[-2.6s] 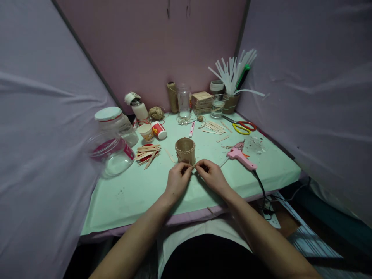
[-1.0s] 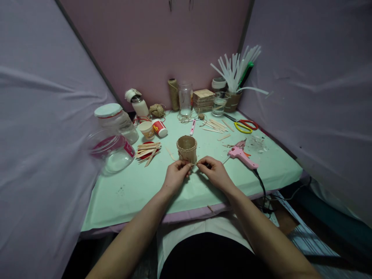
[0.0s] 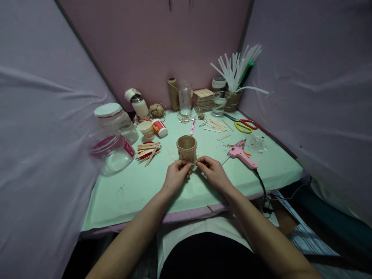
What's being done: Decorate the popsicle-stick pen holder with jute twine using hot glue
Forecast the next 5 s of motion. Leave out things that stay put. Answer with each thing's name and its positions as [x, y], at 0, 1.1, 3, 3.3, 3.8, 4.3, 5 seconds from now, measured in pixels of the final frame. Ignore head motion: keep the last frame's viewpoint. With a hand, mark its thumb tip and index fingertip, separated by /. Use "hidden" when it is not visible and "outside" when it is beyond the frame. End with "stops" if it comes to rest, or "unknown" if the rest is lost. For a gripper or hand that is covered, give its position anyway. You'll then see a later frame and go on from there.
scissors with red and yellow handles: [242, 123] [242, 123] [248, 148] [228, 191] [213, 179] [218, 179] [212, 177]
right hand: [197, 163]/[195, 164] [199, 159]/[200, 164] [248, 159]/[245, 153] [229, 197]/[227, 185] [216, 186]/[215, 175] [220, 186]/[218, 175] [215, 182]/[214, 175]

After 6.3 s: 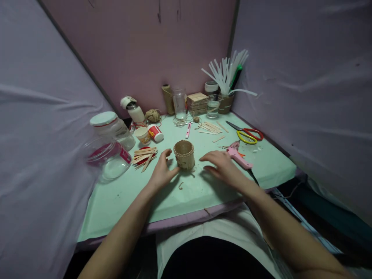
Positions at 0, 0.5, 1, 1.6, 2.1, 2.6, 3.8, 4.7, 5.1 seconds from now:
popsicle-stick pen holder with twine trim: [184, 155] [182, 152] [183, 154] [183, 155] [179, 151] stops
pink hot glue gun: [238, 157] [238, 157] [238, 157] [238, 157] [238, 157] [234, 155] [213, 171] stops
left hand: [179, 167]/[173, 151] [188, 162]/[181, 149] [186, 162]/[182, 151] [186, 162]/[184, 152] [177, 152]/[183, 151] stops
right hand: [206, 164]/[201, 159] [198, 166]/[198, 169] [199, 164]/[198, 165] [198, 162]/[202, 167] [234, 159]/[241, 155] [232, 158]/[238, 155] [217, 176]/[209, 181] [215, 175]/[211, 184] [216, 175]/[212, 184]

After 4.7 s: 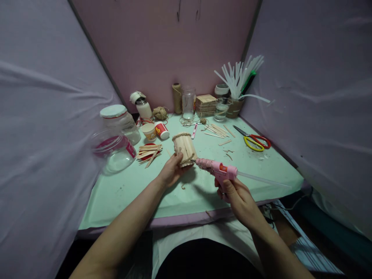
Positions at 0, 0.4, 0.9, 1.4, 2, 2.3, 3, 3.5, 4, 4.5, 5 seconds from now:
popsicle-stick pen holder with twine trim: [185, 150] [185, 150] [184, 150] [184, 150] [183, 148] [183, 149] [185, 150] [184, 149] [185, 150] [173, 135] [174, 138]
pink hot glue gun: [221, 172] [221, 172] [225, 170] [226, 170] [248, 161] [253, 162] [253, 167] stops
left hand: [183, 151]/[187, 150] [183, 152]/[187, 151] [183, 152]/[186, 150] [182, 151]/[187, 150] [179, 150]/[184, 148] [180, 150]/[185, 149] [186, 153]/[184, 148] [186, 156]/[181, 147] [185, 152]/[186, 149] [175, 133]/[176, 133] [172, 135]/[176, 137]
right hand: [222, 177]/[216, 186] [223, 177]/[217, 187] [226, 177]/[220, 185] [227, 176]/[221, 186] [245, 166]/[240, 169] [251, 164]/[259, 162] [199, 158]/[200, 161] [201, 157]/[201, 161] [196, 157]/[200, 157] [189, 135]/[191, 131] [182, 147]/[178, 145]

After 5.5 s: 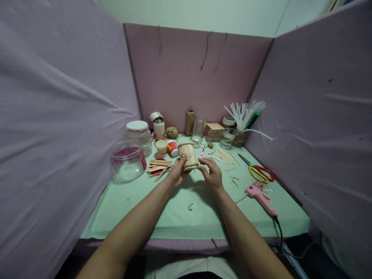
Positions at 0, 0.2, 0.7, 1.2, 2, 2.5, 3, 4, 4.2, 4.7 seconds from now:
left hand: [187, 154]/[188, 155] [186, 154]/[187, 155] [191, 156]/[188, 156] [191, 156]/[186, 155] [191, 157]/[187, 156] [182, 152]/[187, 152] [185, 159]/[189, 155] [191, 161]/[190, 152] [191, 160]/[189, 152] [187, 156]/[191, 155]
right hand: [199, 165]/[197, 160] [201, 163]/[199, 164] [198, 166]/[196, 168] [192, 170]/[189, 167] [192, 170]/[190, 167] [202, 162]/[200, 161] [198, 165]/[199, 162] [195, 170]/[201, 168] [194, 169]/[200, 167] [193, 171]/[199, 164]

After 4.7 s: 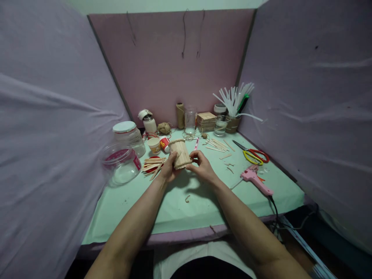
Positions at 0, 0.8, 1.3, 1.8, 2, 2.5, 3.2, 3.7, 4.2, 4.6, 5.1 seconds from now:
popsicle-stick pen holder with twine trim: [180, 154] [178, 154] [175, 153] [176, 153] [177, 152] [189, 148] [183, 154] [176, 154] [183, 147] [213, 129] [189, 156]
left hand: [178, 151]/[182, 149] [171, 148]/[182, 149] [168, 149]/[180, 148] [168, 148]/[182, 148] [170, 147]/[178, 145] [170, 147]/[176, 146] [180, 151]/[173, 144] [168, 148]/[180, 146] [169, 148]/[189, 151] [192, 162]/[188, 174] [199, 170]/[186, 149]
right hand: [185, 165]/[190, 157] [190, 158]/[187, 158] [188, 160]/[182, 153] [185, 163]/[181, 155] [186, 160]/[189, 145] [194, 153]/[191, 153] [185, 158]/[183, 157] [198, 163]/[198, 156] [181, 143]/[185, 128] [204, 129]/[214, 113] [182, 162]/[188, 138]

